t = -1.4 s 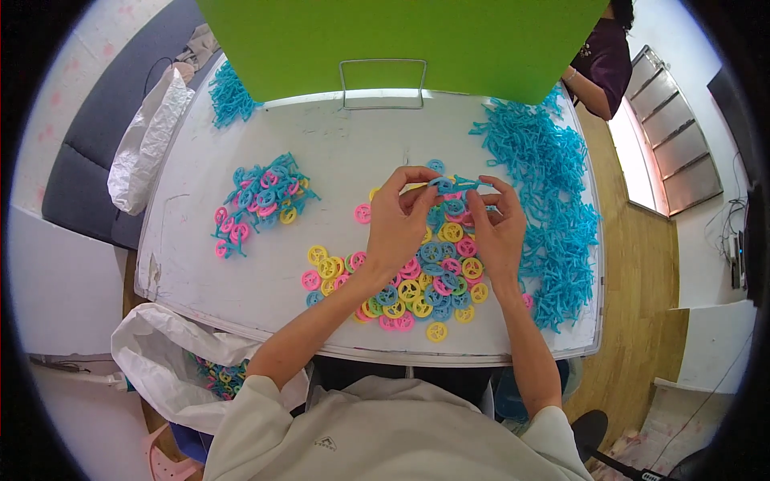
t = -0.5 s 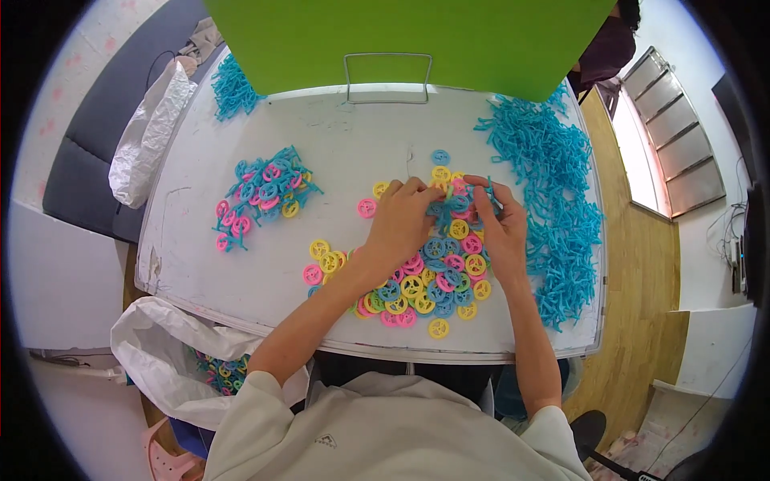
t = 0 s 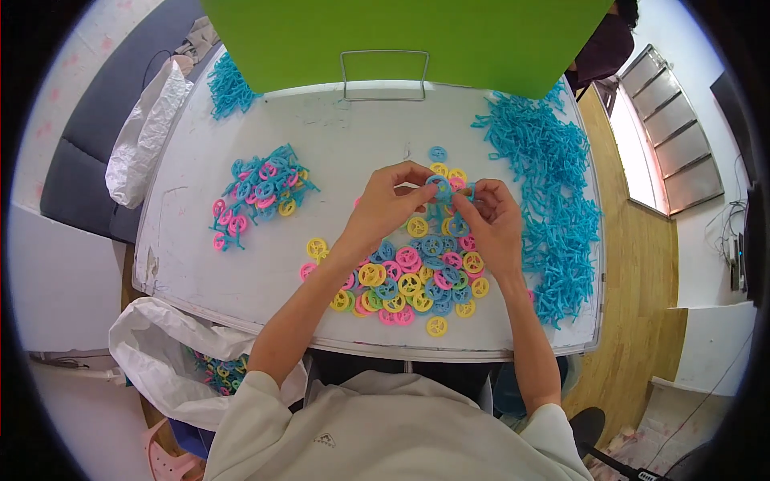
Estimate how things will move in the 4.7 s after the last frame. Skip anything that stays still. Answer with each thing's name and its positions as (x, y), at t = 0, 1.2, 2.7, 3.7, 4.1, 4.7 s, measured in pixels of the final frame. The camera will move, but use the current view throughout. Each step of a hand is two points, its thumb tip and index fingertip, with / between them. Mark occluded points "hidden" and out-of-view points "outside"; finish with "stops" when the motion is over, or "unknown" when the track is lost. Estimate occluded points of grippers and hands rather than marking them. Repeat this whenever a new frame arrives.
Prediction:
teal toy bicycle frame: (462, 192) (453, 201) (438, 189) hidden hidden hidden
blue plastic wheel: (456, 225) (455, 237) (436, 209) hidden hidden hidden
blue plastic wheel: (438, 188) (442, 197) (426, 176) hidden hidden hidden
yellow plastic wheel: (378, 188) (378, 188) hidden (388, 190) (436, 188) (437, 198)
left hand: (433, 187)/(435, 182) (429, 198)/(447, 186) (413, 167)/(422, 159) (390, 192)/(386, 181) (437, 181)/(436, 185) (440, 189)/(441, 197)
right hand: (459, 199)/(468, 184) (456, 204)/(452, 188) (465, 203)/(462, 182) (528, 196)/(533, 192) (464, 213)/(472, 198) (462, 217)/(462, 210)

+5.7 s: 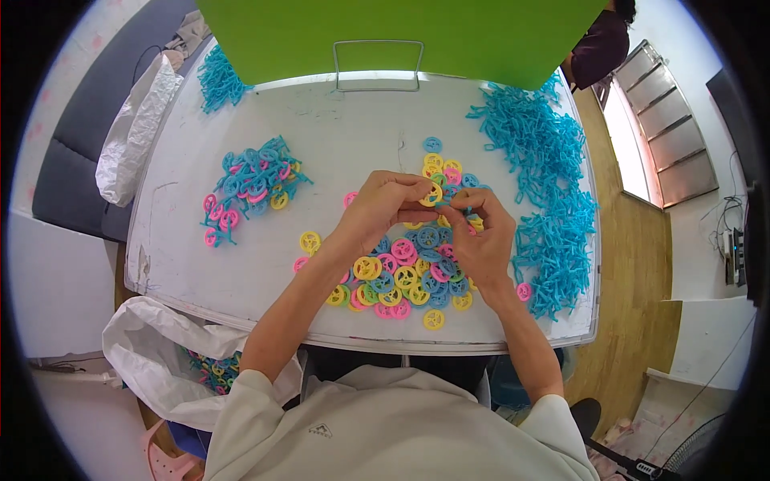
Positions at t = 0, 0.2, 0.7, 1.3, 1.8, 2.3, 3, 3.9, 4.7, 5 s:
teal toy bicycle frame: (455, 206) (452, 208) (448, 207) (461, 188) (451, 198) (452, 193) (450, 191) (467, 179) (452, 209) (456, 208)
yellow plastic wheel: (430, 194) (428, 199) (428, 194) (435, 188) (427, 186) (433, 186) (443, 182) (454, 195) (477, 219) (481, 218)
yellow plastic wheel: (413, 222) (413, 222) (413, 222) (413, 222) (413, 222) (413, 222) hidden (419, 206) (427, 196) (428, 195)
left hand: (428, 182)/(435, 189) (429, 185)/(438, 197) (431, 181)/(438, 195) (437, 178)/(444, 179) (428, 181)/(431, 185) (432, 179)/(436, 179) (433, 181)/(438, 173) (415, 204)/(409, 195) (426, 190)/(427, 189) (427, 190)/(425, 189)
right hand: (446, 209)/(455, 205) (440, 215)/(452, 209) (441, 212)/(448, 201) (453, 196)/(458, 172) (449, 205)/(447, 190) (448, 200)/(452, 187) (449, 195)/(454, 190) (467, 191)/(468, 175) (448, 217)/(446, 203) (449, 218)/(449, 203)

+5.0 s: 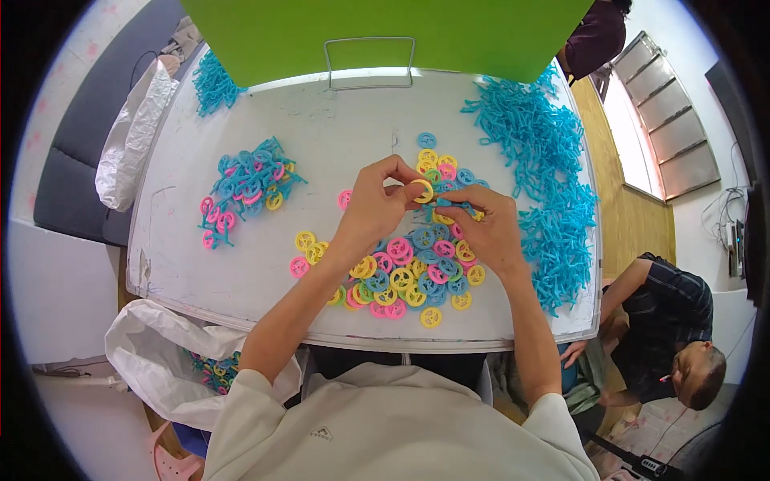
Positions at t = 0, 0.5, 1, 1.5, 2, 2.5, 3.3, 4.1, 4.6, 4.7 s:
teal toy bicycle frame: (451, 203) (449, 201) (457, 184) (455, 191) (459, 193) hidden hidden hidden hidden hidden
yellow plastic wheel: (476, 213) (475, 213) (458, 213) (456, 218) (477, 215) (392, 180) (262, 139) stops
yellow plastic wheel: (421, 191) (423, 192) (435, 180) (434, 184) (429, 183) (257, 126) (245, 157) stops
teal toy bicycle frame: hidden hidden hidden hidden hidden (424, 199) (430, 180) (448, 182) (448, 190) (449, 190)
green plastic wheel: hidden hidden hidden hidden hidden (389, 207) (403, 182) (417, 179) stops
left hand: (421, 186)/(419, 185) (424, 187)/(420, 188) (428, 177)/(438, 167) (425, 181)/(432, 172) (426, 176)/(432, 170) (249, 120)/(258, 114) (405, 190)/(403, 176) (418, 173)/(425, 171) (416, 178)/(421, 180) (416, 179)/(422, 181)
right hand: (444, 214)/(443, 199) (445, 211)/(443, 197) (449, 192)/(448, 174) (447, 192)/(447, 181) (445, 199)/(452, 177) (442, 207)/(428, 186) (445, 188)/(444, 175) (442, 194)/(440, 185) (448, 198)/(445, 185) (449, 199)/(445, 186)

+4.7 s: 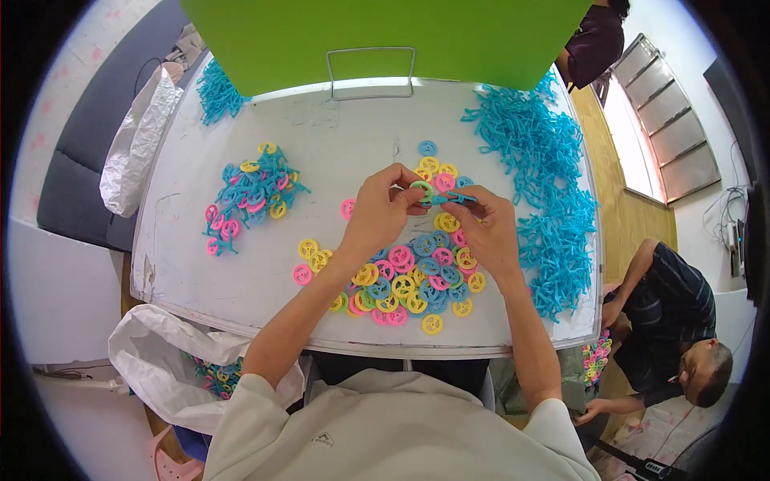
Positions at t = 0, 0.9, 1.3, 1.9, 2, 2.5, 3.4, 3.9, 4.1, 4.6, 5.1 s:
teal toy bicycle frame: (450, 198) (456, 191) (456, 180) (464, 182) (461, 180) (407, 166) (427, 197) (475, 186) (471, 192) (458, 193) (453, 198)
green plastic wheel: (421, 192) (434, 193) (432, 186) (438, 187) (434, 185) (389, 149) (419, 177) (433, 195) (439, 202) (454, 222) (450, 234)
green plastic wheel: (436, 188) (436, 188) (436, 188) (436, 188) (436, 188) (436, 188) (425, 200) (420, 207) (421, 190) (427, 188) (427, 194)
left hand: (418, 189)/(424, 190) (424, 193)/(435, 187) (424, 185)/(435, 175) (429, 188)/(438, 175) (427, 185)/(435, 173) (380, 147)/(390, 140) (406, 172)/(420, 168) (422, 202)/(416, 188) (422, 195)/(422, 186) (428, 186)/(430, 181) (426, 197)/(423, 190)
right hand: (450, 207)/(446, 195) (451, 197)/(447, 195) (447, 202)/(448, 187) (452, 196)/(455, 183) (450, 200)/(450, 186) (577, 366)/(523, 346) (454, 215)/(441, 183) (465, 186)/(453, 178) (457, 192)/(456, 184) (449, 190)/(455, 191) (444, 197)/(445, 199)

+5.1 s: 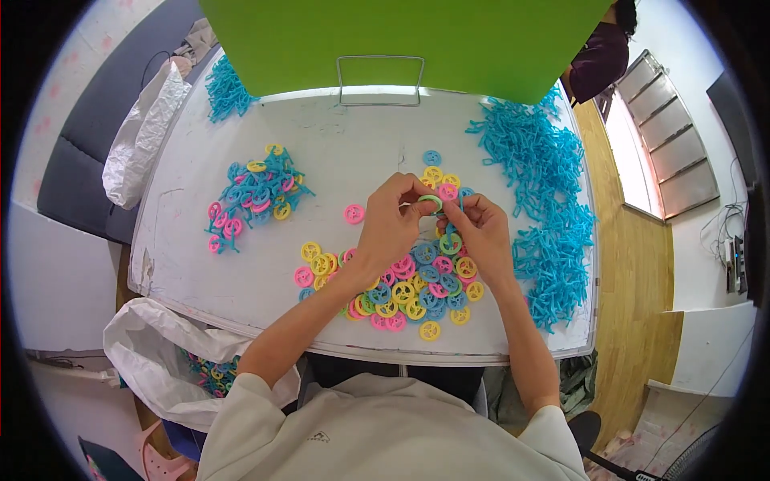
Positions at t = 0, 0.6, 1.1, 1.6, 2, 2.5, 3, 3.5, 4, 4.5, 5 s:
teal toy bicycle frame: (455, 208) (447, 209) (447, 206) (453, 208) (446, 211) (348, 191) (261, 179) stops
green plastic wheel: (450, 243) (442, 244) (447, 231) (446, 238) (439, 231) (343, 210) (248, 191) stops
green plastic wheel: (430, 203) (424, 202) (432, 192) (440, 196) (435, 195) (275, 147) (260, 161) stops
teal toy bicycle frame: hidden hidden hidden hidden hidden hidden hidden (476, 193) (461, 197) (461, 202) (453, 204)
pink plastic wheel: (354, 214) (354, 214) (354, 214) (354, 214) (354, 214) (354, 214) (357, 213) (434, 196) (436, 201) (440, 204) (437, 196)
left hand: (428, 205)/(426, 199) (425, 205)/(426, 197) (425, 188)/(428, 179) (434, 196)/(438, 187) (428, 191)/(430, 185) (265, 137)/(270, 129) (356, 205)/(355, 194) (435, 192)/(436, 190) (440, 199)/(440, 194) (443, 206)/(443, 198) (434, 193)/(439, 184)
right hand: (446, 206)/(446, 208) (444, 204)/(443, 207) (447, 209)/(448, 193) (451, 202)/(450, 198) (449, 208)/(449, 196) (524, 201)/(530, 183) (516, 211)/(531, 195) (473, 202)/(471, 196) (453, 205)/(453, 197) (453, 209)/(453, 190) (450, 208)/(448, 199)

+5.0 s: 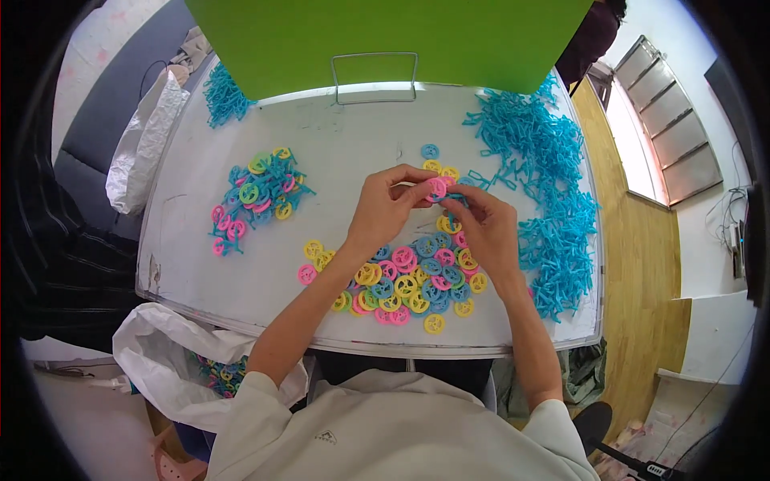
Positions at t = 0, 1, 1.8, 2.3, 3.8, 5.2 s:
teal toy bicycle frame: (452, 196) (438, 197) (472, 189) (458, 206) (450, 198) (452, 200)
pink plastic wheel: (436, 189) (420, 186) (473, 206) (479, 212) hidden hidden
pink plastic wheel: hidden hidden (427, 181) (425, 201) (432, 201) (432, 195)
left hand: (433, 186)/(438, 176) (419, 177)/(423, 174) (429, 176)/(429, 173) (428, 195)/(433, 190) (426, 199)/(437, 188) (424, 189)/(433, 180)
right hand: (450, 201)/(447, 191) (442, 214)/(440, 189) (468, 200)/(471, 189) (451, 215)/(452, 204) (444, 211)/(446, 196) (439, 208)/(444, 190)

